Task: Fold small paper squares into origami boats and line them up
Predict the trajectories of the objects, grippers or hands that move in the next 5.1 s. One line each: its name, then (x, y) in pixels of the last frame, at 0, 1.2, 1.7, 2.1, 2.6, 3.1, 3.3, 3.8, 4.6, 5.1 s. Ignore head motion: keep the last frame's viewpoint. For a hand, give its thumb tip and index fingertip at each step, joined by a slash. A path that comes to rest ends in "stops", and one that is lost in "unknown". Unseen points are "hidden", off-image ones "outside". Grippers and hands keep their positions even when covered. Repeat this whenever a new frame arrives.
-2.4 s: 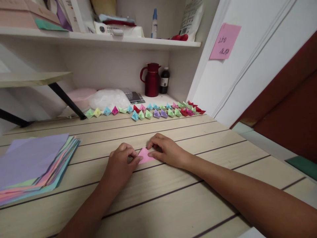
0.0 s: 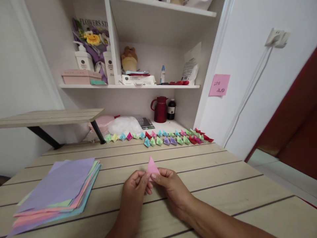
pink folded origami paper: (152, 169) (157, 180) (158, 180) (160, 195) (157, 189) (156, 190) (157, 186) (159, 185) (159, 184) (158, 181)
left hand: (153, 173)/(151, 181) (152, 175)/(148, 194) (153, 176)/(149, 191) (157, 184)/(154, 196) (151, 183)/(149, 176) (147, 180)/(144, 184) (146, 176)/(142, 186) (154, 188)/(152, 183) (154, 188)/(148, 196) (153, 188)/(157, 195)
right hand: (155, 171)/(154, 187) (161, 173)/(157, 176) (159, 182)/(156, 179) (157, 194)/(155, 183) (160, 188)/(152, 179) (159, 188)/(154, 176) (160, 185)/(155, 171) (160, 186)/(155, 168) (160, 183)/(163, 180) (160, 183)/(157, 173)

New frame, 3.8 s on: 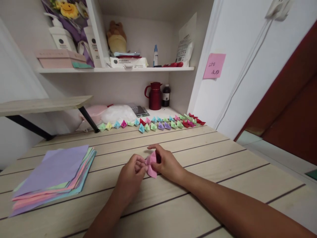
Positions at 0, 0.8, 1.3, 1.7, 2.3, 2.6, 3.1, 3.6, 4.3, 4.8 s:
left hand: (147, 167)/(145, 164) (147, 167)/(142, 174) (146, 168)/(150, 174) (145, 168)/(145, 170) (144, 171)/(146, 166) (144, 170)/(146, 169) (141, 176)/(145, 169) (142, 174)/(147, 170) (141, 171)/(143, 167) (143, 161)/(138, 154)
right hand: (153, 165)/(148, 151) (153, 163)/(156, 160) (153, 163)/(150, 155) (153, 165)/(151, 160) (155, 167)/(150, 163) (154, 167)/(149, 159) (156, 167)/(152, 167) (153, 167)/(151, 165) (151, 165)/(148, 158) (154, 160)/(155, 162)

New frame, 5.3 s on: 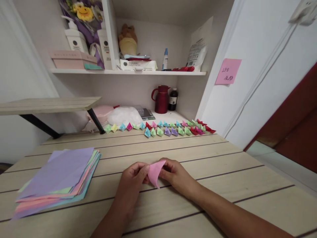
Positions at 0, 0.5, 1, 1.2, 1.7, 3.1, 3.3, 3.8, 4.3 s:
pink folded origami paper: (155, 172) (143, 161) (157, 164) (158, 168) (150, 167) (155, 181) (156, 182) (152, 183) (154, 180)
left hand: (151, 165)/(151, 170) (138, 160)/(138, 167) (150, 166)/(148, 170) (153, 168)/(150, 172) (144, 162)/(144, 169) (150, 185)/(150, 178) (148, 189)/(152, 186) (146, 189)/(152, 176) (148, 187)/(151, 174)
right hand: (155, 172)/(158, 174) (158, 163)/(154, 163) (152, 170)/(154, 172) (153, 170)/(156, 174) (159, 163)/(157, 149) (159, 179)/(148, 163) (162, 181)/(156, 173) (160, 181)/(155, 182) (158, 179)/(159, 176)

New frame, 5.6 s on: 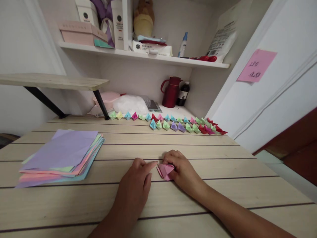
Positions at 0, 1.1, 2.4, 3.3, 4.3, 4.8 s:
pink folded origami paper: (166, 171) (176, 150) (172, 159) (170, 156) stops
left hand: (147, 174)/(157, 164) (166, 160)/(161, 153) (163, 163)/(164, 165) (161, 163)/(165, 170) (160, 161)/(164, 165) (170, 156)/(174, 154)
right hand: (172, 171)/(167, 170) (178, 151)/(179, 150) (180, 159)/(177, 152) (177, 156)/(177, 143) (178, 157)/(171, 153) (179, 155)/(171, 154)

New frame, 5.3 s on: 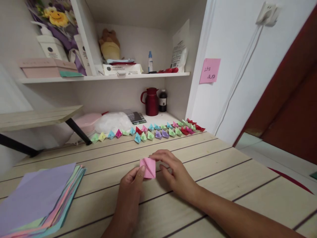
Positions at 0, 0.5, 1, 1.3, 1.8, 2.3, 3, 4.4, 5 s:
pink folded origami paper: (148, 168) (155, 170) (154, 178) (148, 175) (149, 177) (131, 177) (124, 183) (146, 190) (151, 189)
left hand: (147, 166)/(152, 167) (153, 170)/(153, 171) (152, 170)/(151, 172) (146, 168)/(147, 172) (145, 167)/(149, 178) (134, 164)/(133, 171) (129, 163)/(128, 171) (145, 173)/(144, 179) (148, 205)/(154, 196)
right hand: (162, 166)/(152, 159) (154, 172)/(158, 172) (152, 176)/(163, 178) (158, 165)/(157, 181) (153, 186)/(156, 190) (159, 162)/(153, 176) (156, 186)/(148, 167) (151, 188)/(150, 194) (160, 203)/(151, 188)

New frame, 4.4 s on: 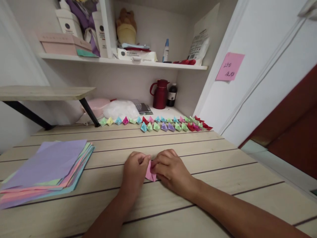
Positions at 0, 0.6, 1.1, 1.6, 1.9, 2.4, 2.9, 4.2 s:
left hand: (150, 157)/(149, 162) (151, 184)/(157, 177) (147, 168)/(151, 169) (148, 170)/(151, 170) (147, 169)/(150, 171) (143, 171)/(157, 169) (148, 170)/(150, 158) (151, 177)/(148, 167)
right hand: (155, 170)/(154, 175) (162, 184)/(155, 170) (160, 173)/(154, 167) (155, 168)/(156, 169) (157, 167)/(157, 164) (157, 165)/(157, 161) (155, 171)/(153, 165) (153, 175)/(153, 173)

